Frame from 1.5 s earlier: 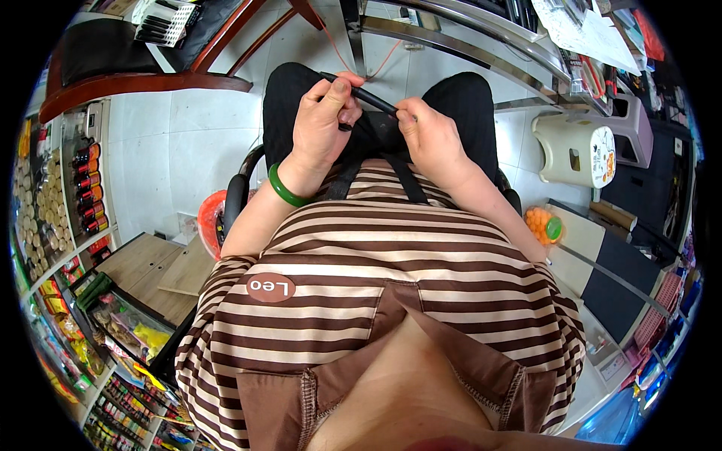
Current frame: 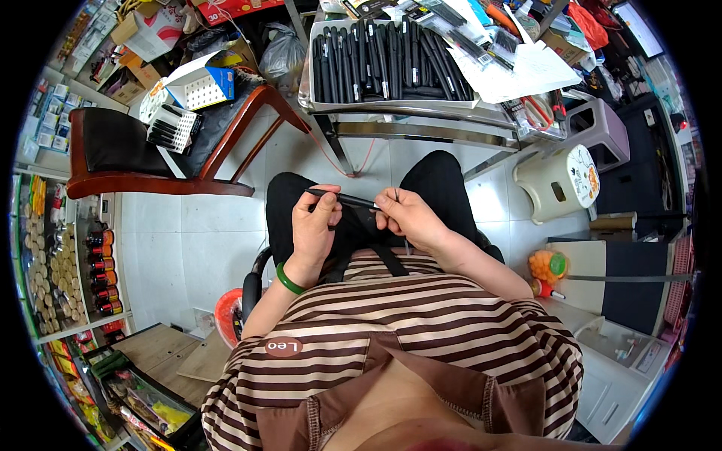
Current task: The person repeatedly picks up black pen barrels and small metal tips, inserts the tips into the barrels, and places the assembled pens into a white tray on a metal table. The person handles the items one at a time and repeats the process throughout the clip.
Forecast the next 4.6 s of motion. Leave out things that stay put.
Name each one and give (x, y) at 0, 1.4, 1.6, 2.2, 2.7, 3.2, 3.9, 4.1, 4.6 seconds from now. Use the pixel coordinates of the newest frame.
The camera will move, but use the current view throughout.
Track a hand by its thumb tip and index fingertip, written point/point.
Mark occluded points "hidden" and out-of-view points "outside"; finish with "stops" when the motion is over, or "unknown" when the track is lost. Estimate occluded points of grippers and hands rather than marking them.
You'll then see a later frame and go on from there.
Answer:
black pen: (354, 201) (379, 187) (398, 174) (403, 173) (394, 177) (355, 211) (351, 216) (336, 206) (337, 207)
black pen cap: (331, 227) (326, 223) (315, 220) hidden hidden (263, 259) (339, 256) (331, 250) (332, 250)
black pen tip section: (317, 193) (314, 192) (301, 191) (191, 326) (203, 358) (253, 222) (332, 218) stops
clear pen refill: hidden (342, 190) (341, 187) (199, 315) hidden hidden hidden hidden hidden
thin ink refill: (406, 241) (419, 202) (417, 216) (422, 214) (418, 220) (395, 217) (370, 220) (363, 221) (358, 220)
left hand: (328, 193)/(335, 188) (303, 183)/(322, 186) (290, 181)/(306, 184) (189, 317)/(197, 317) (200, 350)/(207, 350) (236, 219)/(253, 217) (341, 210)/(360, 210) (320, 204)/(340, 201) (321, 204)/(340, 201)
right hand: (376, 208)/(382, 207) (400, 184)/(401, 181) (420, 170)/(421, 167) (420, 166)/(419, 167) (411, 170)/(409, 171) (374, 202)/(375, 199) (366, 228)/(368, 217) (367, 222)/(363, 218) (369, 230)/(365, 225)

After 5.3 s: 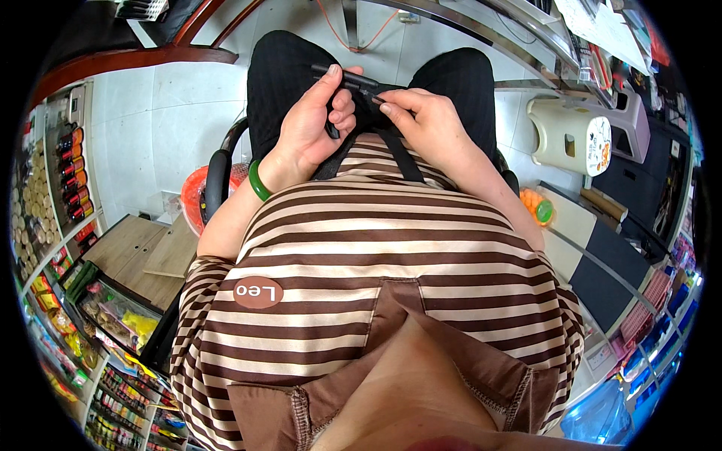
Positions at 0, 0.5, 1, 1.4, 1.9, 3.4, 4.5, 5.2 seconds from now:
black pen: (352, 78) (365, 89) (355, 83) (357, 85) (359, 87) (431, 89) (385, 90) (383, 91)
black pen tip section: (346, 86) (339, 86) (330, 81) (327, 81) (327, 82) (328, 78) (329, 82) (323, 83)
thin ink refill: (373, 97) (380, 106) (377, 102) hidden hidden (373, 82) hidden hidden
left hand: (334, 69)/(358, 71) (352, 76)/(375, 84) (339, 71)/(364, 76) (344, 73)/(367, 81) (343, 75)/(367, 84) (308, 67)/(340, 72) (317, 68)/(358, 72) (324, 72)/(364, 73)
right hand: (387, 108)/(383, 96) (386, 112)/(376, 103) (399, 107)/(384, 107) (393, 107)/(380, 105) (376, 108)/(376, 97) (462, 96)/(459, 98) (418, 100)/(419, 95) (415, 102)/(418, 100)

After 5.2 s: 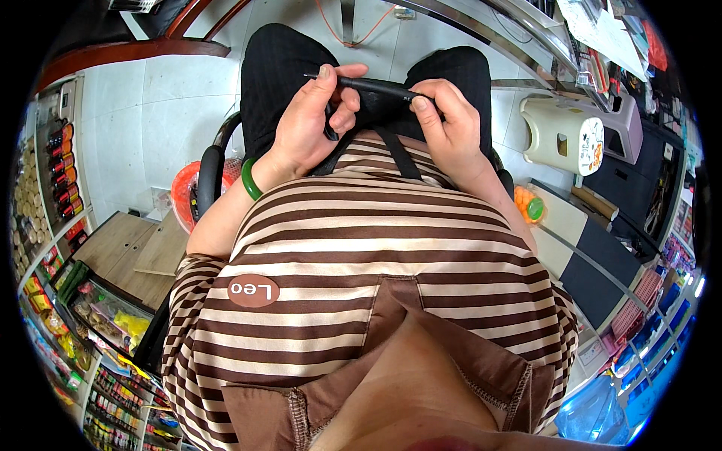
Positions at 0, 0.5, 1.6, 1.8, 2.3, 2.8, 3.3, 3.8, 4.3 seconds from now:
black pen: (384, 88) (375, 87) (372, 97) (370, 95) (369, 104) (364, 100) (412, 88) (434, 83) (597, 79)
black pen tip section: (323, 78) (320, 77) (322, 79) (321, 78) (324, 81) (323, 80) (367, 95) (388, 93) (589, 54)
left hand: (324, 67)/(364, 70) (324, 67)/(360, 69) (331, 70)/(364, 75) (331, 71)/(364, 75) (335, 74)/(366, 84) (335, 74)/(364, 82) (315, 61)/(381, 77) (355, 87)/(395, 101) (374, 104)/(394, 100)
right hand: (416, 100)/(418, 99) (405, 97)/(405, 100) (401, 104)/(395, 112) (402, 99)/(393, 116) (398, 101)/(388, 119) (388, 109)/(375, 115) (440, 75)/(431, 76) (463, 71)/(466, 71) (615, 106)/(606, 81)

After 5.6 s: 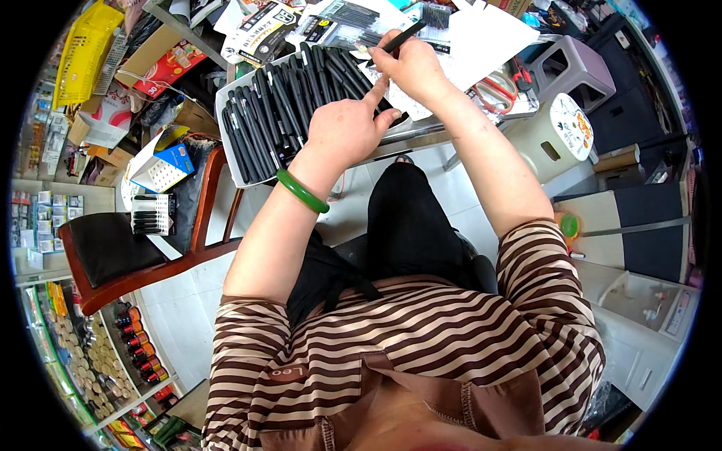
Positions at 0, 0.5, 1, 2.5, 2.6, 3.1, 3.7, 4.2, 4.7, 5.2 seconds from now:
right hand: (373, 54)/(383, 53) (383, 49)/(391, 50) (386, 47)/(396, 48) stops

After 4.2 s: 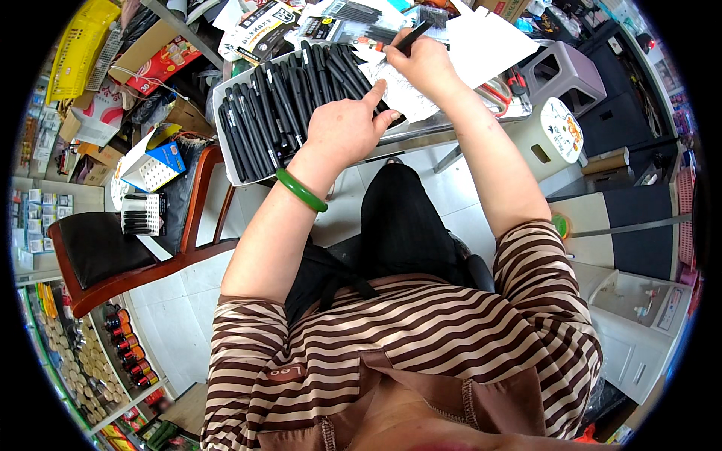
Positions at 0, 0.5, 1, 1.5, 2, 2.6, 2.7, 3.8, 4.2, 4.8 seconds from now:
black pen: (406, 41) (407, 42) (409, 41) (406, 41) (403, 41) (419, 165) (410, 178) (312, 312) (314, 271) (194, 253)
black pen cap: hidden hidden hidden hidden hidden (334, 200) (333, 209) (338, 291) (315, 253) hidden
left hand: (393, 113)/(379, 86) (392, 115)/(376, 87) (394, 113)/(381, 86) (394, 112)/(381, 86) (394, 114)/(378, 87) (287, 151)/(366, 124) (287, 161)/(367, 132) (316, 251)/(357, 279) (305, 260)/(326, 262) (202, 249)/(206, 254)
right hand: (385, 49)/(396, 50) (386, 50)/(396, 48) (386, 49)/(396, 49) (383, 50)/(394, 48) (384, 50)/(393, 48) (383, 168)/(392, 155) (379, 179)/(386, 166) (333, 237)/(345, 247) (371, 192)/(365, 206) (356, 211)/(356, 219)

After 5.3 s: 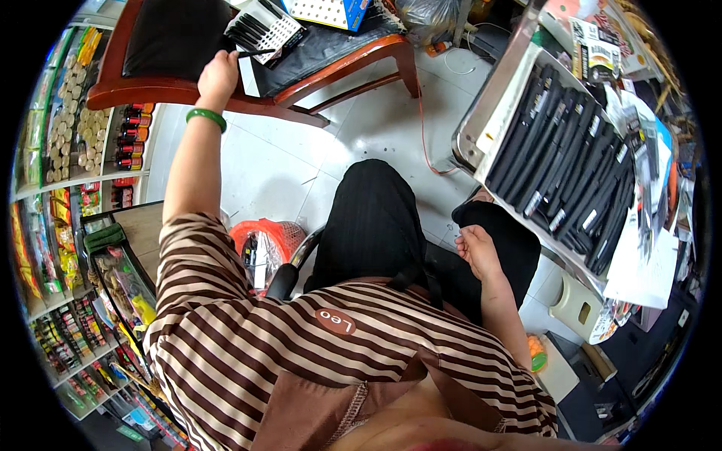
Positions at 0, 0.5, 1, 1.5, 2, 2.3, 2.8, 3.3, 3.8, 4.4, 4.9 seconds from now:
black pen: (250, 53) (244, 35) (249, 29) (247, 27) (249, 29) hidden hidden hidden hidden hidden hidden
left hand: (236, 52)/(227, 63) (237, 36)/(226, 44) (242, 28)/(229, 35) (232, 21)/(218, 30) (320, 115)/(331, 101) (340, 155)/(363, 138) (247, 239)/(241, 236) (342, 219)/(345, 202) (379, 234)/(386, 216) (387, 240)/(391, 222) (389, 243)/(395, 223)
right hand: (464, 229)/(460, 234) (460, 228)/(458, 231) (461, 227)/(458, 230) (463, 227)/(460, 231) (463, 225)/(460, 232) (466, 228)/(462, 230) (461, 226)/(459, 227) (553, 247)/(555, 241) (555, 226)/(558, 216) (538, 89)/(542, 71) (537, 78)/(547, 69)

